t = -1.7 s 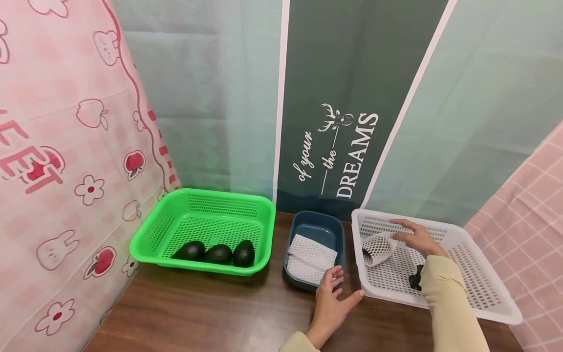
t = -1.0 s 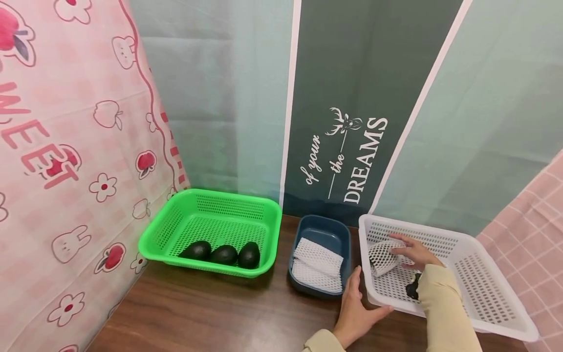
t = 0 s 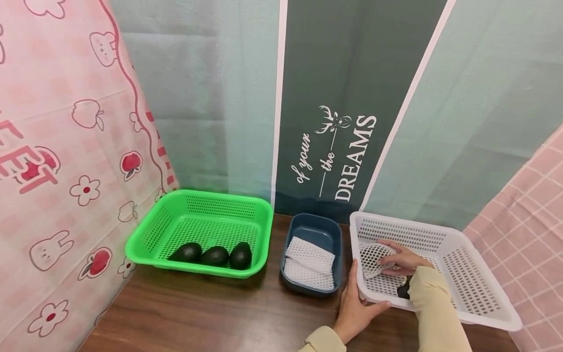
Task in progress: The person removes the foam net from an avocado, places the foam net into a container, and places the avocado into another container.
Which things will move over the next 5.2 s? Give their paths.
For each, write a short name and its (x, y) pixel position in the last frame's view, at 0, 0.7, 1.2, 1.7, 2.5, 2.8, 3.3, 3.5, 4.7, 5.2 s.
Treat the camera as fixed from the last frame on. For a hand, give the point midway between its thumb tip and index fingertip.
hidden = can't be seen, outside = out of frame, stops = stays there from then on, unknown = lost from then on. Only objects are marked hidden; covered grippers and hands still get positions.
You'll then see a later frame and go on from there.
dark green avocado: (374, 258) (373, 257) (376, 253) (381, 246) (389, 233) (389, 233) (387, 231) (387, 232) (374, 264) (370, 272)
white foam net sleeve: (376, 259) (375, 258) (378, 253) (382, 246) (390, 234) (390, 233) (387, 232) (387, 232) (373, 263) (370, 271)
left hand: (379, 282) (378, 283) (378, 283) (377, 281) (371, 264) (369, 258) (359, 250) (357, 249) (353, 254) (358, 259)
right hand: (386, 255) (386, 255) (390, 250) (394, 245) (404, 231) (404, 231) (400, 233) (399, 234) (385, 265) (384, 274)

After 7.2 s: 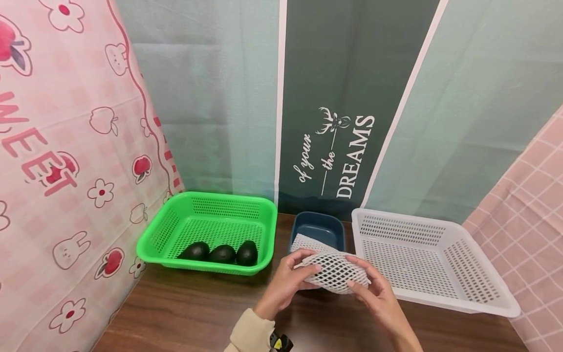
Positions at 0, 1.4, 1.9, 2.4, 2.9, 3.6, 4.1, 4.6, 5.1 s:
dark green avocado: (333, 272) (300, 310) (300, 316) (301, 320) (300, 318) (300, 317) (299, 317) (289, 317) (287, 313)
white foam net sleeve: (333, 272) (300, 310) (301, 316) (302, 320) (301, 319) (302, 318) (305, 319) (311, 323) (312, 322)
left hand: (327, 264) (291, 303) (291, 307) (293, 310) (285, 306) (288, 315) (291, 319) (286, 318) (291, 315)
right hand: (355, 273) (319, 313) (320, 318) (319, 322) (320, 322) (319, 320) (320, 323) (330, 326) (331, 326)

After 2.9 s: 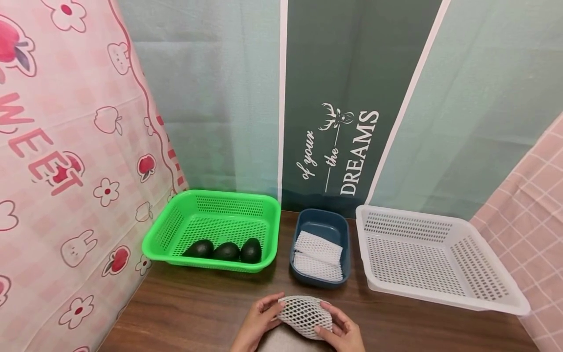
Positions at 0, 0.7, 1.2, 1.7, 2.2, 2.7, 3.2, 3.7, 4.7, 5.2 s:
dark green avocado: (304, 316) (304, 314) (303, 315) (293, 314) (291, 310) (270, 302) (263, 287) (242, 253) (236, 217) (237, 203)
white foam net sleeve: (305, 317) (306, 315) (309, 317) (315, 321) (316, 319) (333, 319) (338, 278) (330, 260) (321, 248) (318, 247)
left hand: (289, 303) (292, 312) (295, 316) (290, 315) (295, 313) (279, 305) (271, 290) (250, 255) (242, 218) (243, 203)
right hand: (324, 319) (323, 317) (324, 320) (334, 323) (335, 323) (353, 321) (360, 282) (355, 265) (340, 245) (336, 244)

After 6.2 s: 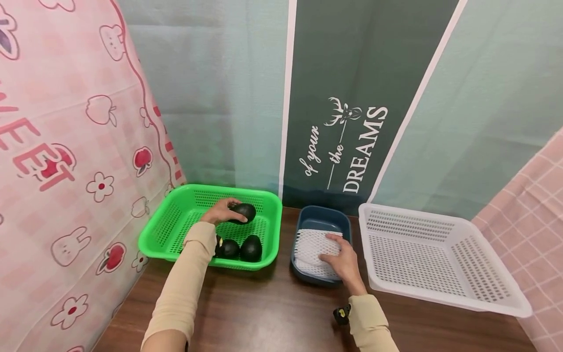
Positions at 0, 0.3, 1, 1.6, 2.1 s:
dark green avocado: (242, 212) (241, 222) (240, 227) stops
left hand: (248, 212) (247, 223) (246, 228) (247, 223) (247, 221)
right hand: (331, 249) (326, 253) stops

